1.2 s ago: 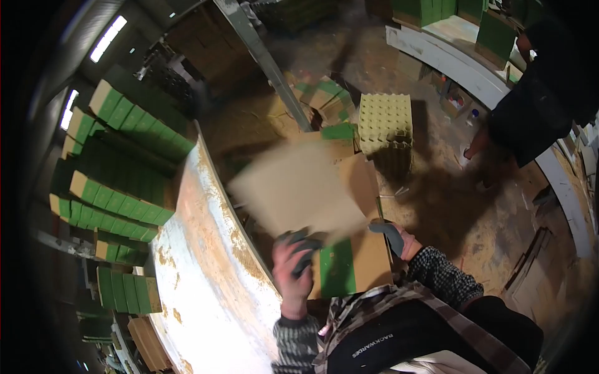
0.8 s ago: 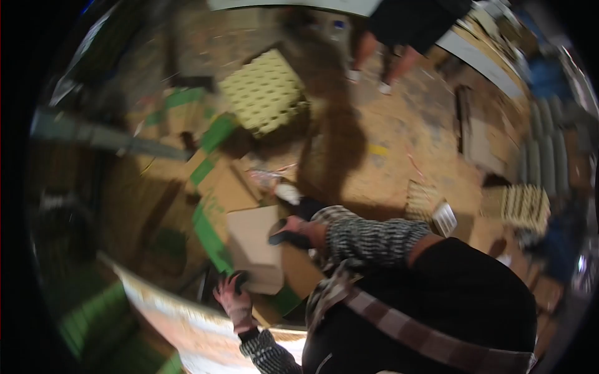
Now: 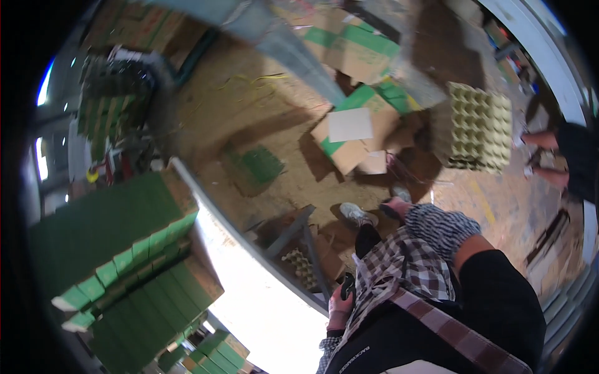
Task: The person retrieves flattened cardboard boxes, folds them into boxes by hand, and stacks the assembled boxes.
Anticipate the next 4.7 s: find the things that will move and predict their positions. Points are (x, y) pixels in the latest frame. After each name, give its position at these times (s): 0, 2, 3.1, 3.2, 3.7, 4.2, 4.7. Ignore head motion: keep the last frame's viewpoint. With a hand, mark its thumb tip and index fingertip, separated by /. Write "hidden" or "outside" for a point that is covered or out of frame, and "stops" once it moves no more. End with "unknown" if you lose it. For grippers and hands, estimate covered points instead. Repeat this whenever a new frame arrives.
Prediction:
bundle of flattened green and brown boxes: (255, 168) (255, 140) (216, 114) (228, 80) (246, 103) (308, 98) (345, 119)
left hand: (350, 293)/(343, 284) (243, 162)/(243, 171) (250, 137)/(255, 137) (244, 129)/(245, 131) (253, 109)/(256, 111) (311, 112)/(314, 107) (257, 138)/(259, 139)
right hand: (375, 208)/(380, 212) (271, 137)/(283, 131) (234, 104)/(239, 96) (238, 96)/(248, 87) (285, 109)/(283, 112) (386, 127)/(383, 129) (395, 141)/(395, 143)

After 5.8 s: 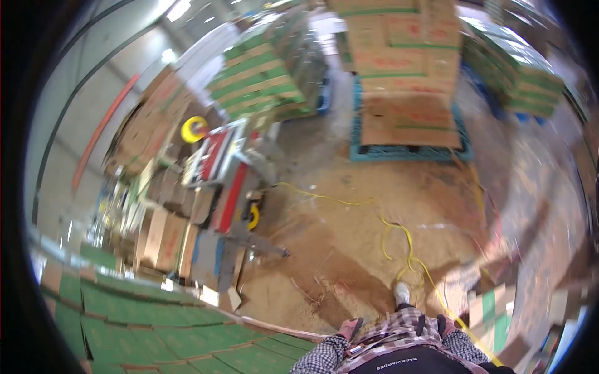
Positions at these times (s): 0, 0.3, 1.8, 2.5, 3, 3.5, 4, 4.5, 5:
green and brown carton: hidden hidden (109, 342) (109, 342) (96, 298) (187, 267) (195, 260) (195, 258) (185, 203)
left hand: (360, 319)/(361, 322) (337, 290)/(342, 291) (232, 254)/(225, 253) (169, 257)/(168, 258) (84, 241)/(78, 245) (179, 242)/(176, 248) (198, 267)/(193, 263) (208, 277)/(207, 288) (92, 281)/(83, 279)
right hand: (434, 319)/(432, 319) (390, 263)/(395, 266) (210, 234)/(202, 226) (213, 227)/(205, 220) (139, 247)/(136, 257) (190, 247)/(189, 246) (201, 246)/(196, 246) (199, 252)/(193, 249) (184, 239)/(180, 239)

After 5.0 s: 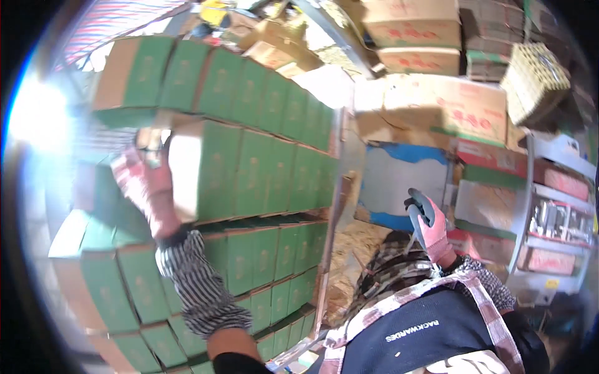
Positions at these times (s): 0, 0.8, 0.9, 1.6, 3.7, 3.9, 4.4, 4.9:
green and brown carton: (204, 171) (388, 181) (395, 185) (474, 194) hidden hidden hidden hidden
green and brown carton: (279, 178) (279, 178) (279, 178) (279, 178) (377, 184) (394, 180) (447, 186) (488, 189)
green and brown carton: (302, 180) (302, 180) (302, 180) (302, 180) (302, 180) (302, 180) (302, 180) (285, 178)
left hand: (155, 151)/(132, 146) (376, 222)/(376, 196) (376, 203)/(371, 177) (228, 158)/(218, 156) (394, 213)/(385, 187) (377, 223)/(380, 197) (409, 206)/(404, 189) (285, 187)/(279, 184)
right hand: (412, 212)/(413, 194) (413, 201)/(414, 179) (412, 190)/(414, 173) (382, 217)/(392, 188) (404, 189)/(407, 170) (420, 200)/(422, 180) (407, 210)/(419, 189) (393, 206)/(399, 184)

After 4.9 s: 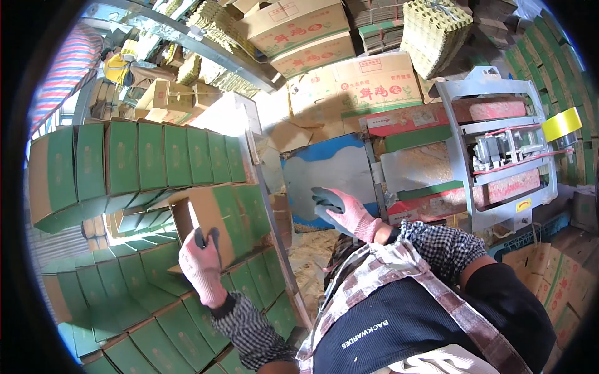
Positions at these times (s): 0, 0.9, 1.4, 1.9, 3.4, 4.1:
green and brown carton: (208, 224) (351, 168) (388, 154) (388, 154) hidden hidden
green and brown carton: (243, 217) (243, 217) (218, 221) (324, 179) hidden hidden
green and brown carton: (258, 212) (258, 212) (258, 212) (258, 212) (309, 187) (386, 164)
left hand: (215, 230)/(209, 230) (339, 194)/(323, 183) (227, 220)/(218, 219) (318, 223)/(310, 201) (307, 203)/(284, 187) (322, 218)/(320, 211)
right hand: (326, 209)/(325, 185) (348, 203)/(353, 180) (327, 212)/(328, 186) (357, 190)/(356, 169) (322, 170)/(329, 162) (332, 206)/(329, 178)

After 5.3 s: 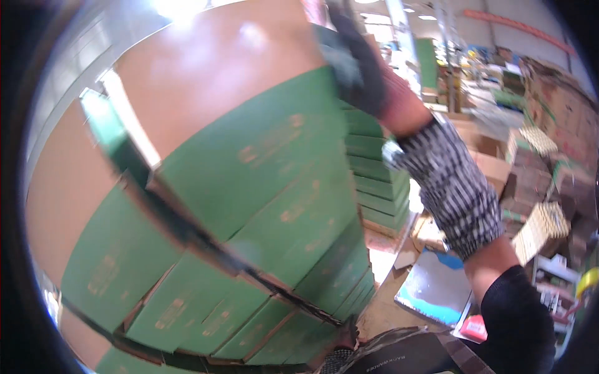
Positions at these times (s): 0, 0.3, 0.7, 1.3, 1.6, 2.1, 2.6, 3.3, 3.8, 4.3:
stack of green and brown cartons: (257, 196) (265, 214) (278, 208) (367, 149) (356, 186) (388, 199) stops
green and brown carton: hidden hidden hidden (392, 74) (338, 108) (498, 188) (440, 269) (475, 289) hidden hidden
green and brown carton: hidden hidden hidden hidden hidden hidden (355, 130) (355, 130) (348, 139) (443, 248)
left hand: (355, 325)/(354, 321) (361, 325)/(354, 315) (384, 300)/(381, 298) (317, 172)/(295, 147) (323, 128)/(308, 106) (455, 203)/(449, 183) (404, 278)/(398, 272) (446, 291)/(448, 286) (303, 69)/(305, 62) (418, 255)/(416, 242)
right hand: (319, 69)/(329, 10) (299, 46)/(296, 29) (372, 54)/(375, 43) (394, 125)/(399, 109) (324, 139)/(328, 130) (495, 218)/(495, 204) (464, 270)/(471, 267) (440, 293)/(454, 276) (425, 171)/(411, 161) (471, 261)/(467, 258)

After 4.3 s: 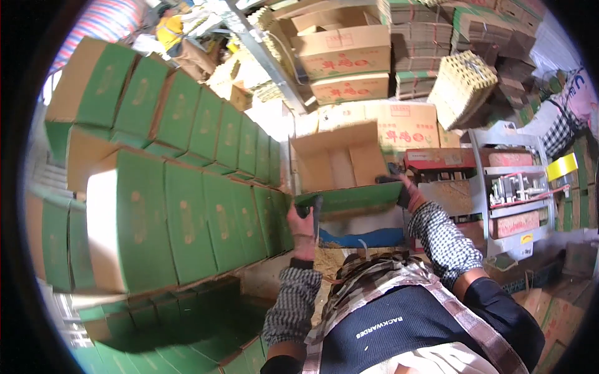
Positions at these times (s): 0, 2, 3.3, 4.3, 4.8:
green and brown carton: (131, 223) (360, 208) hidden hidden hidden
green and brown carton: (190, 224) (190, 224) (350, 189) (446, 204) hidden
green and brown carton: (222, 223) (222, 223) (222, 223) (190, 201) (361, 201)
left hand: (317, 202)/(305, 189) (330, 224)/(312, 215) (328, 205)/(306, 196) (249, 248)/(235, 241) (331, 216)/(313, 205)
right hand: (393, 172)/(385, 167) (381, 170)/(387, 154) (400, 182)/(394, 176) (262, 220)/(249, 193) (392, 178)/(398, 165)

